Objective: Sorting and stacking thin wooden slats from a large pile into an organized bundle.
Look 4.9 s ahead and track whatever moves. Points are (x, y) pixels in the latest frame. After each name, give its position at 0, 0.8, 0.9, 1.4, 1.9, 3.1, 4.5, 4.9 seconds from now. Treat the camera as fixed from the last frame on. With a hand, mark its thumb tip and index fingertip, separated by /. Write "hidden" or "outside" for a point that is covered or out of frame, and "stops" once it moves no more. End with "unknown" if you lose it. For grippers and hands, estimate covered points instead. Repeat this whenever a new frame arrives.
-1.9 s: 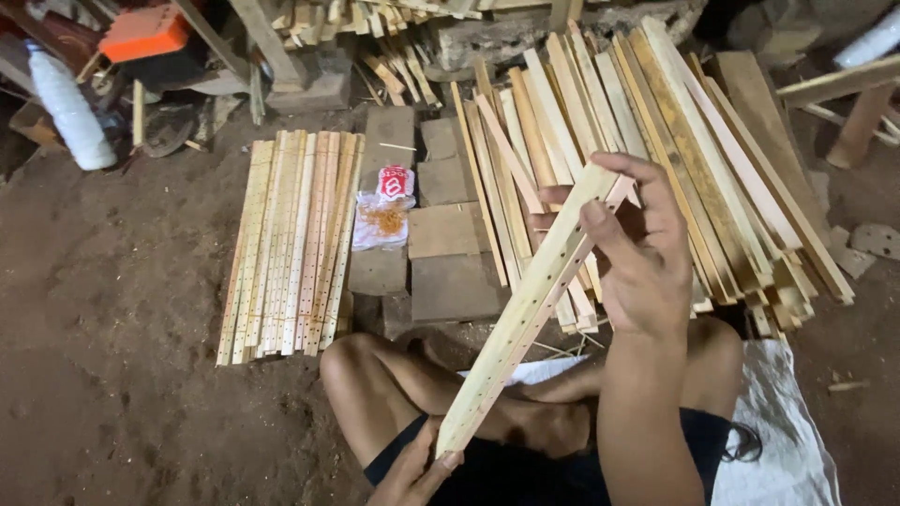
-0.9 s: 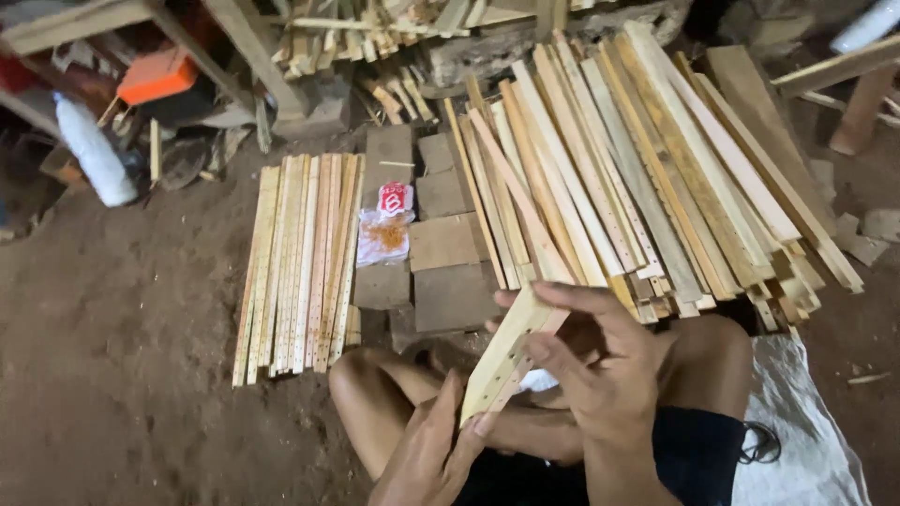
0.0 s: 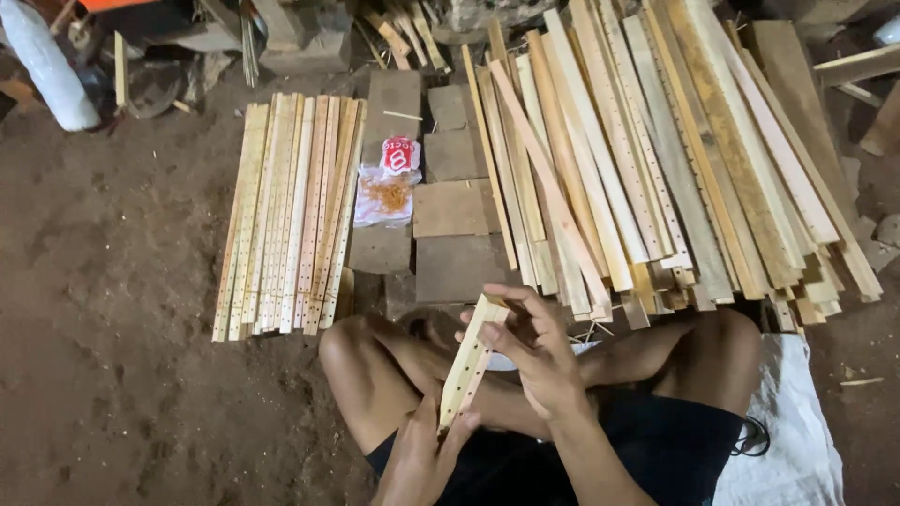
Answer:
bundle of drilled wooden slats: (450, 410) (384, 356) (380, 348) (372, 345) (397, 357) (443, 419) (461, 384) (444, 399)
orange rubber band: hidden hidden hidden (393, 193) (440, 324) (535, 355) (509, 330) (511, 323)
left hand: (472, 419)/(459, 402) (411, 342)/(387, 343) (408, 339)/(383, 339) (395, 339)/(370, 342) (406, 362)/(403, 352) (477, 415)/(472, 378) (475, 397)/(472, 349) (468, 397)/(453, 382)
right hand: (484, 331)/(486, 292) (383, 199)/(380, 189) (381, 202)/(383, 192) (389, 194)/(394, 191) (433, 340)/(435, 337) (530, 384)/(530, 332) (550, 379)/(566, 376) (568, 328)/(537, 284)

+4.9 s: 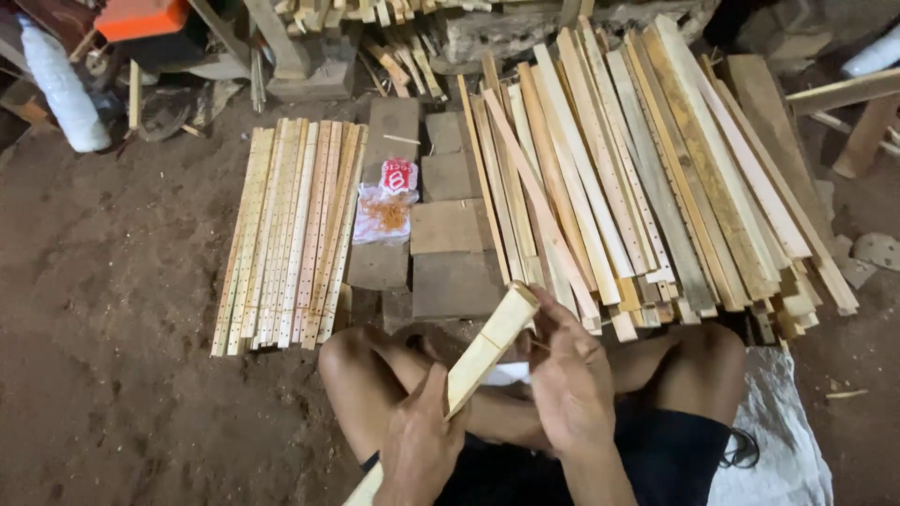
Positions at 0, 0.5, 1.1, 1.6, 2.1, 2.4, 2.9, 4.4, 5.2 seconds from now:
bundle of drilled wooden slats: (439, 405) (422, 421) (435, 414) (449, 403) (451, 403) (459, 404) (379, 364) (441, 379) (444, 393)
orange rubber band: (503, 332) (517, 342) (506, 337) (495, 332) (488, 332) (493, 331) (379, 292) hidden hidden
left hand: (462, 405)/(447, 390) (451, 412)/(448, 375) (462, 409)/(446, 386) (474, 399)/(449, 357) (481, 396)/(460, 357) (486, 396)/(470, 375) (421, 353)/(412, 359) (437, 428)/(436, 397) (456, 376)/(467, 383)
right hand: (557, 336)/(530, 296) (539, 331)/(527, 312) (506, 358)/(500, 324) (487, 363)/(483, 329) (485, 357)/(473, 331) (505, 340)/(503, 326) (450, 400)/(443, 321) (511, 293)/(531, 240) (452, 313)/(456, 280)

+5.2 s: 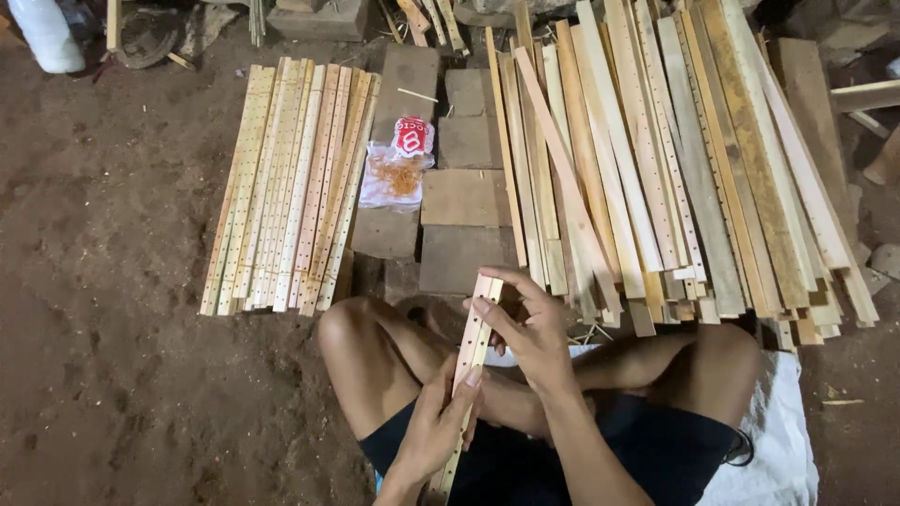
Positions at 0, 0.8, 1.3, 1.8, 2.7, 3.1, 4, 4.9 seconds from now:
bundle of drilled wooden slats: (461, 394) (410, 352) (390, 346) (442, 365) (496, 409) (484, 413) (489, 437) (468, 420)
orange rubber band: hidden hidden (397, 203) (490, 343) (578, 338) (533, 349) (543, 373) (494, 347)
left hand: (474, 375)/(483, 382) (433, 341)/(433, 332) (423, 340)/(418, 329) (478, 358)/(469, 362) (537, 410)/(530, 377) (527, 411)/(523, 371) (530, 424)/(517, 388) (492, 420)/(482, 367)
right hand: (476, 309)/(481, 271) (388, 186)/(385, 180) (393, 208)/(402, 215) (487, 350)/(483, 357) (574, 368)/(563, 316) (551, 395)/(538, 306) (619, 385)/(572, 299) (497, 374)/(484, 338)

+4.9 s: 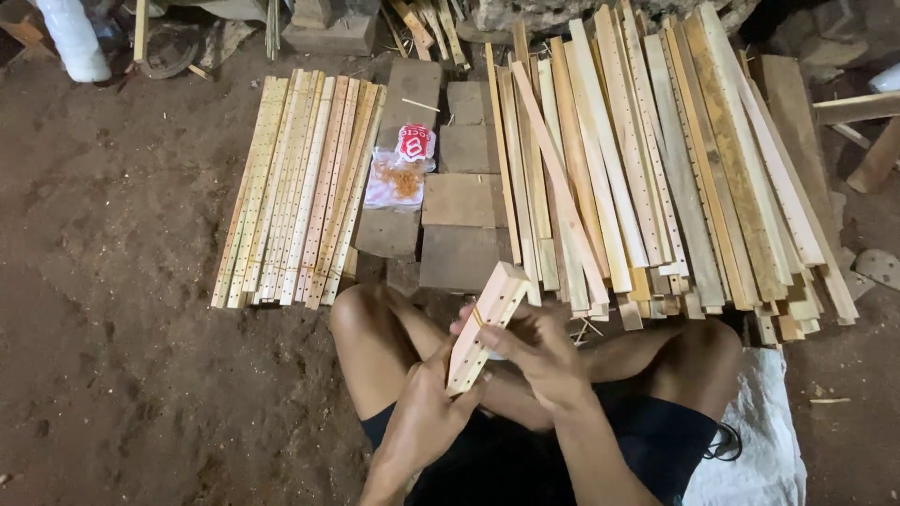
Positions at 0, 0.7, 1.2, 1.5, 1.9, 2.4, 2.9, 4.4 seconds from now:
bundle of drilled wooden slats: (456, 387) (456, 386) (447, 372) (435, 357) (387, 245) (301, 163) (318, 155) (333, 190)
orange rubber band: (480, 318) (478, 327) (467, 306) (459, 267) (409, 134) (290, 76) (315, 76) hidden
left hand: (478, 387)/(469, 341) (482, 385)/(482, 343) (468, 372)/(466, 359) (443, 381)/(427, 345) (340, 408)/(329, 394) (289, 279)/(277, 266) (295, 237)/(286, 222) (623, 263)/(625, 243)
right hand: (482, 341)/(471, 311) (473, 352)/(451, 323) (460, 331)/(446, 320) (455, 294)/(452, 277) (409, 148)/(406, 158) (292, 191)/(290, 167) (289, 200)/(287, 191) (669, 218)/(684, 199)

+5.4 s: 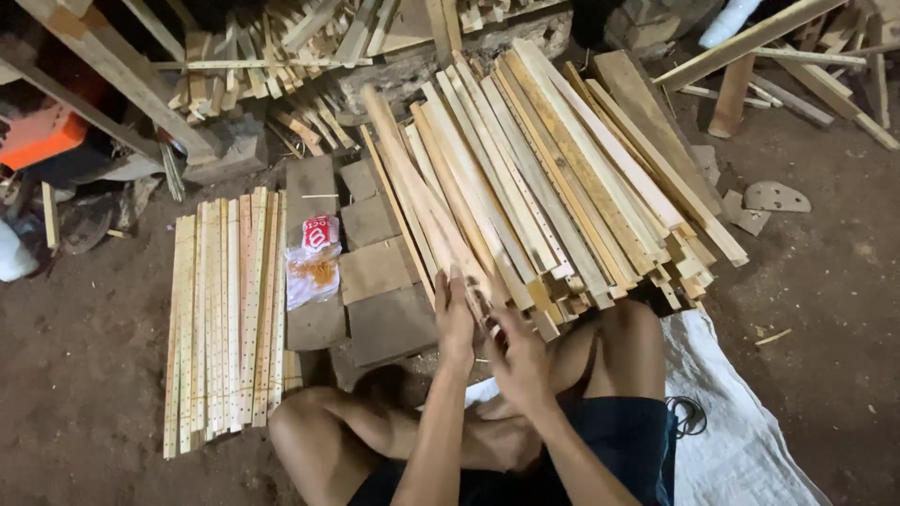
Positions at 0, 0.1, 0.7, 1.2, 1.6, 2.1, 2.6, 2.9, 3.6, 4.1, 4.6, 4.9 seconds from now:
tan drilled wooden slat: (439, 225) (408, 239) (413, 264) (410, 256) (389, 253) (412, 316) (410, 368) (395, 433) (396, 443) (385, 460) (395, 460) (401, 464)
whitish drilled wooden slat: (478, 180) (478, 180) (472, 174) (432, 191) (368, 222) (414, 287) (419, 361) (399, 427) (397, 443) (378, 465) (389, 464) (396, 465)
left hand: (461, 264)/(443, 269) (431, 282)/(443, 275) (420, 296)/(438, 301) (422, 297)/(434, 288) (416, 317)/(427, 301) (416, 445)/(428, 422) (388, 503)/(396, 458) (396, 431)/(406, 411) (390, 439)/(411, 435) (405, 451)/(381, 430) (400, 463)/(385, 452) (402, 468)/(404, 463)
right hand: (484, 336)/(486, 313) (468, 350)/(469, 327) (500, 254)/(509, 235) (484, 297)/(478, 276) (436, 365)/(433, 334) (419, 222)/(442, 158) (404, 259)/(426, 202) (369, 358)/(389, 297) (385, 379)/(391, 333) (394, 415)/(391, 340) (419, 384)/(409, 327) (410, 371)/(401, 325)

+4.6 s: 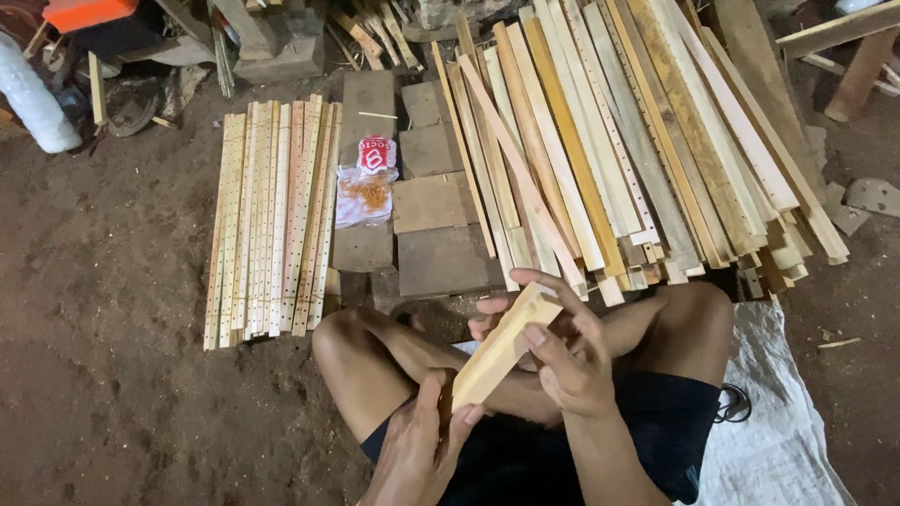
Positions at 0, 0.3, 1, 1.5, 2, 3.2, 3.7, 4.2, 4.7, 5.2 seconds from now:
tan drilled wooden slat: (458, 401) (462, 403) (471, 369) (480, 347) (508, 321) (462, 274) (447, 283) (454, 289) (465, 286) (467, 312)
whitish drilled wooden slat: (468, 406) (473, 403) (485, 364) (498, 340) (522, 304) (585, 184) (581, 193) stops
pale pink drilled wooden slat: (554, 148) (554, 148) (554, 148) (554, 148) (554, 148) (554, 148) (511, 168) (490, 232) (454, 249) (502, 267)
left hand: (474, 406)/(455, 392) (470, 411)/(468, 405) (473, 360)/(484, 374) (478, 331)/(507, 341) (505, 348)/(514, 348) (463, 287)/(485, 274) (445, 283)/(469, 270) (452, 302)/(460, 286) (469, 306)/(459, 294) (462, 362)/(455, 349)
right hand: (526, 332)/(516, 270) (504, 317)/(497, 266) (492, 310)/(492, 275) (499, 310)/(488, 291) (541, 226)/(543, 200) (535, 165)/(540, 148) (524, 191)/(522, 169) (500, 267)/(501, 233) (479, 299)/(477, 279) (577, 145)/(649, 65)

